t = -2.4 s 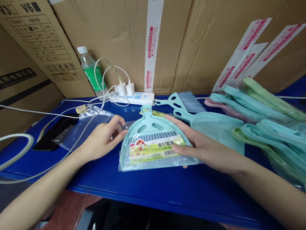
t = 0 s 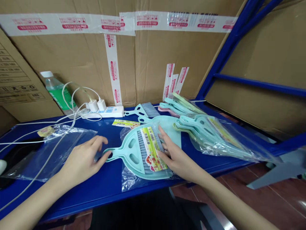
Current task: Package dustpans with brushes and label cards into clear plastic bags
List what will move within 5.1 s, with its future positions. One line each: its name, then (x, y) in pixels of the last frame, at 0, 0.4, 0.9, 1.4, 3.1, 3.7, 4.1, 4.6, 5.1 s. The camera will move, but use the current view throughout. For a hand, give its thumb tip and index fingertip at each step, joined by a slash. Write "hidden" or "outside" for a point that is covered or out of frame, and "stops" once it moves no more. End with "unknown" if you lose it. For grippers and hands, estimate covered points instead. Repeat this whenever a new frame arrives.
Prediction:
bagged mint dustpan and brush set: (143, 151) (144, 157) (144, 160) (142, 161) (228, 128) (227, 127) (222, 126) (212, 122) (199, 125)
mint green dustpan: (167, 127) (167, 127) (167, 127) (167, 127) (167, 127) (168, 128) (167, 131) (150, 140) (135, 144)
left hand: (112, 151)/(109, 150) (151, 134)/(161, 130) (151, 137)/(146, 140) (146, 140)/(144, 145) (147, 134)/(152, 137) (151, 133)/(155, 135) (158, 140)/(157, 142) (141, 152)/(141, 155) (125, 161)/(129, 161)
right hand: (155, 151)/(155, 126) (159, 150)/(156, 131) (158, 160)/(150, 141) (156, 165)/(154, 151) (244, 139)/(227, 127) (228, 126)/(214, 121) (210, 128)/(206, 117) (192, 137)/(193, 116) (187, 132)/(190, 112)

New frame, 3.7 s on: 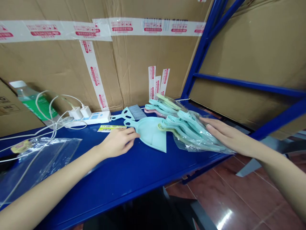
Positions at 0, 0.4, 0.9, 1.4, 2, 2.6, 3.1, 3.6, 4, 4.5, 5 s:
bagged mint dustpan and brush set: (201, 127) (196, 126) (187, 123) (177, 127) (161, 127) stops
mint green dustpan: (151, 132) (151, 134) (129, 147) (109, 153) (98, 164) (87, 161) (97, 163) (93, 164) (92, 163) (98, 162) (99, 160)
small mint hand brush: (131, 113) (131, 113) (131, 113) (131, 113) (131, 113) (129, 116) (130, 115) (114, 137) (113, 148) (115, 148) (119, 157)
left hand: (133, 138)/(139, 139) (142, 144)/(142, 146) (123, 159)/(124, 162) (107, 170)/(112, 170) (96, 183)/(101, 187) (97, 163)/(101, 161) (88, 167)/(97, 147) (92, 158)/(89, 144) (94, 164)/(95, 159) (94, 163)/(97, 156) (95, 155)/(94, 163)
right hand: (202, 125)/(193, 120) (187, 129)/(186, 117) (172, 138)/(173, 118) (167, 134)/(170, 114) (128, 134)/(123, 123) (123, 129)/(124, 123) (123, 126)/(125, 124) (107, 154)/(114, 154) (104, 167)/(112, 169) (105, 166)/(114, 171) (111, 161)/(109, 140)

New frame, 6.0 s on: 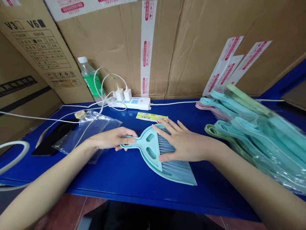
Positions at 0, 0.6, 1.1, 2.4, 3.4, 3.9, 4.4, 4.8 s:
mint green dustpan: (163, 157) (155, 155) stops
small mint hand brush: (157, 149) (151, 152) stops
colorful label card: (151, 118) (151, 118) (154, 119) (169, 148) (164, 154) stops
left hand: (140, 143)/(134, 148) (134, 143)/(126, 149) (133, 133)/(123, 141) stops
right hand: (155, 162)/(151, 126) (160, 117)/(158, 113) (158, 122)/(160, 119) (166, 151)/(155, 137) (161, 168)/(153, 137) (159, 174)/(153, 135) (163, 151)/(157, 127) (167, 142)/(163, 126)

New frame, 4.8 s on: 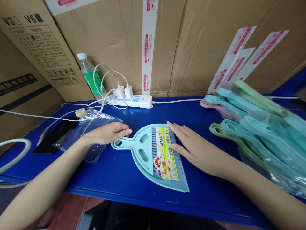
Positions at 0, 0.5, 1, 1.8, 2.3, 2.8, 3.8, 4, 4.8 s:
mint green dustpan: (155, 157) (153, 156) (154, 150) (155, 137) (156, 135) (156, 137) (159, 139) (160, 139) (161, 148)
small mint hand brush: (151, 151) (148, 150) (151, 143) (153, 130) (154, 129) (154, 130) (156, 132) (157, 133) (156, 140)
colorful label card: (165, 154) (162, 155) (161, 151) (157, 140) (158, 138) (159, 140) (162, 142) (163, 143) (166, 150)
clear plastic bag: (88, 132) (88, 132) (88, 132) (88, 132) (88, 132) (86, 135) (105, 133) (112, 128) (115, 126)
left hand: (135, 132)/(125, 140) (133, 126)/(131, 131) (148, 176)/(139, 175) (133, 136)/(131, 145) (111, 122)/(107, 122) (107, 129)/(108, 130) (108, 130)/(117, 128) (116, 126)/(123, 129) (119, 123)/(124, 125)
right hand: (169, 142)/(164, 124) (176, 133)/(167, 127) (180, 129)/(181, 136) (184, 135)/(189, 143) (183, 134)/(186, 141) (180, 130)/(177, 135) (180, 128)/(171, 131) (182, 128)/(172, 131) (182, 128)/(174, 132)

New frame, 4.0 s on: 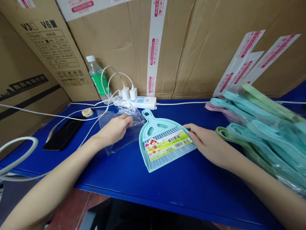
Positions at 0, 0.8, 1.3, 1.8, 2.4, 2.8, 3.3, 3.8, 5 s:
mint green dustpan: (165, 141) (165, 149) (160, 158) (158, 156) (156, 154) (151, 151) (149, 144) (145, 145) (147, 148)
small mint hand brush: (162, 134) (161, 141) (155, 151) (154, 149) (152, 147) (148, 143) (147, 137) (144, 139) (144, 142)
colorful label card: (168, 144) (170, 151) (164, 161) (162, 161) (158, 158) (152, 157) (151, 149) (147, 150) (149, 155)
clear plastic bag: (120, 128) (123, 126) (129, 127) (130, 127) (132, 128) (132, 126) (135, 129) (139, 131) (140, 137)
left hand: (122, 126)/(128, 129) (124, 123)/(129, 126) (128, 122)/(132, 122) (130, 120)/(131, 118) (135, 123)/(135, 122) (131, 125)/(138, 122) (139, 130)/(142, 124) (143, 136)/(148, 127) (130, 119)/(131, 122)
right hand: (187, 130)/(177, 133) (188, 130)/(179, 133) (181, 136)/(172, 139) (182, 136)/(177, 139) (178, 136)/(174, 141) (177, 137)/(176, 145) (176, 135)/(172, 140) (174, 135)/(174, 142) (175, 135)/(168, 142)

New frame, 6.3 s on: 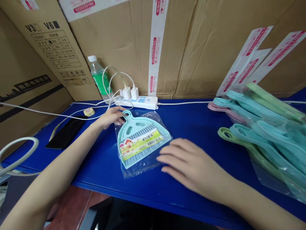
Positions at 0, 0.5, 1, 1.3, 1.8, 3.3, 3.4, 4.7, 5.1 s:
mint green dustpan: (141, 138) (141, 139) (144, 137) (147, 139) (147, 139) (149, 138) stops
small mint hand brush: (138, 133) (139, 133) (143, 132) (146, 134) (147, 134) (149, 133) stops
colorful label card: (141, 144) (142, 144) (144, 142) (146, 145) (146, 144) (152, 145) (154, 145) (149, 142) (148, 142)
clear plastic bag: (142, 142) (145, 145) (147, 146) (149, 148) (150, 149) (152, 149) stops
left hand: (127, 115)/(127, 112) (131, 113)/(128, 111) (135, 118)/(134, 116) (138, 121)/(143, 116) (136, 118)/(140, 114) (147, 156)/(147, 152) (148, 155)/(148, 153) (136, 139)/(140, 142) (123, 147)/(131, 150)
right hand: (162, 165)/(157, 162) (157, 187)/(143, 176) (161, 190)/(143, 181) (162, 191)/(142, 183) (170, 162)/(158, 155) (177, 156)/(171, 150) (177, 155)/(170, 149) (176, 153)/(173, 151) (179, 147)/(175, 153)

